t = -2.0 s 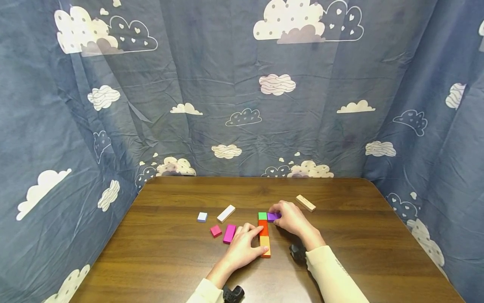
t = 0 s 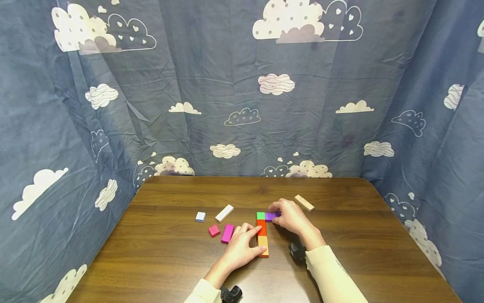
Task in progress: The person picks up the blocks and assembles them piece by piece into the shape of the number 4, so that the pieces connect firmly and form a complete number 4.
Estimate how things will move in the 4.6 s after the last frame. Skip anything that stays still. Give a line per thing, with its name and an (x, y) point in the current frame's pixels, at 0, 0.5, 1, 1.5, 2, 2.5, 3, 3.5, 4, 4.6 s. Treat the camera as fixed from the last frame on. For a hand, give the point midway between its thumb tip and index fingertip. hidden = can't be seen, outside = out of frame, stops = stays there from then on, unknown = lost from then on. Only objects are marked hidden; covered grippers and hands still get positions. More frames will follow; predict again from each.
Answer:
long natural wood block: (304, 202) (304, 202) (303, 202) (303, 202) (304, 203) (303, 203) (302, 204) (300, 203) (296, 203) (290, 201)
right hand: (278, 215) (288, 207) (303, 202) (311, 201) (312, 204) (312, 204) (314, 205) (311, 205) (307, 203) (300, 197)

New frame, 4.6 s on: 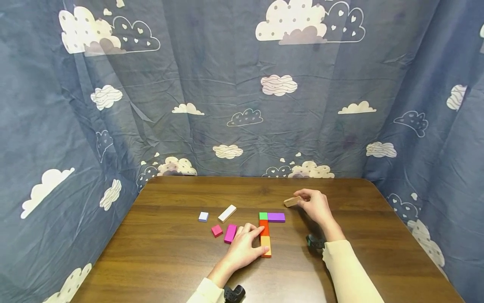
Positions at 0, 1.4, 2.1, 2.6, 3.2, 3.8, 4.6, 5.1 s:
long natural wood block: (293, 201) (270, 194) (265, 200) (263, 202) stops
right hand: (303, 197) (278, 185) (270, 190) (269, 193) (266, 197) stops

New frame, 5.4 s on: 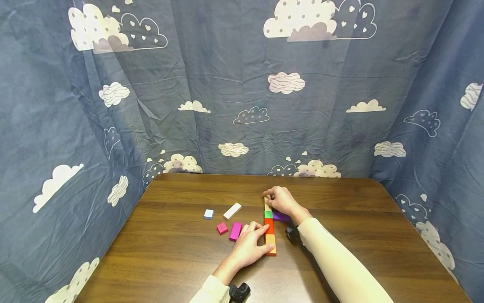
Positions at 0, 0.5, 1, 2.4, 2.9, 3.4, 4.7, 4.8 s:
magenta rectangular block: (235, 231) (235, 231) (235, 231) (235, 234) (239, 235) (243, 231) (253, 217) (254, 216)
left hand: (277, 234) (277, 232) (278, 231) (244, 230) (248, 233) (251, 232) (261, 216) (262, 216)
right hand: (271, 197) (272, 196) (278, 198) (284, 224) stops

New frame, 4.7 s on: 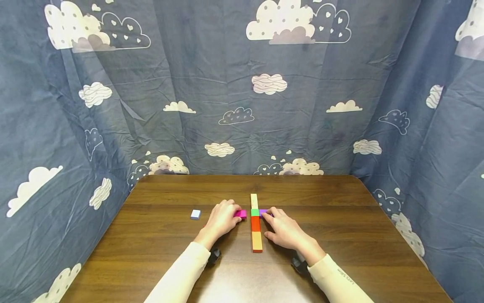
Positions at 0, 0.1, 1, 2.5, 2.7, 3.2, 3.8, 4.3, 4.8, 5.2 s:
left hand: (248, 214) (249, 214) (252, 214) (254, 211) (254, 210) (246, 210) (234, 216) (226, 223) (222, 227) (219, 229)

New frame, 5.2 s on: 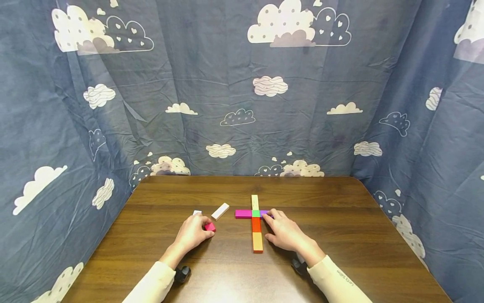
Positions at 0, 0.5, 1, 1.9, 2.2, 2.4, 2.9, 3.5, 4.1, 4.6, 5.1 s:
small pink-red square block: (210, 227) (212, 225) (220, 222) (228, 215) stops
long white block: (220, 210) (220, 210) (220, 210) (220, 210) (220, 210) (220, 210) (220, 210) (220, 210) (220, 210) (223, 206) (225, 202)
left hand: (220, 229) (222, 228) (230, 224) (239, 216) (240, 214) (240, 214) (241, 214) (242, 214) (241, 214) (240, 212) (231, 203)

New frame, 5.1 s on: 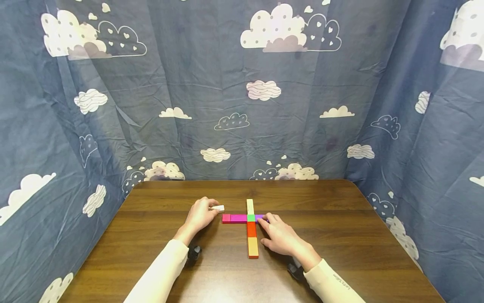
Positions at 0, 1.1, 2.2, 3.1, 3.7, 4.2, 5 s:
long white block: (216, 208) (216, 209) (216, 209) (225, 205) stops

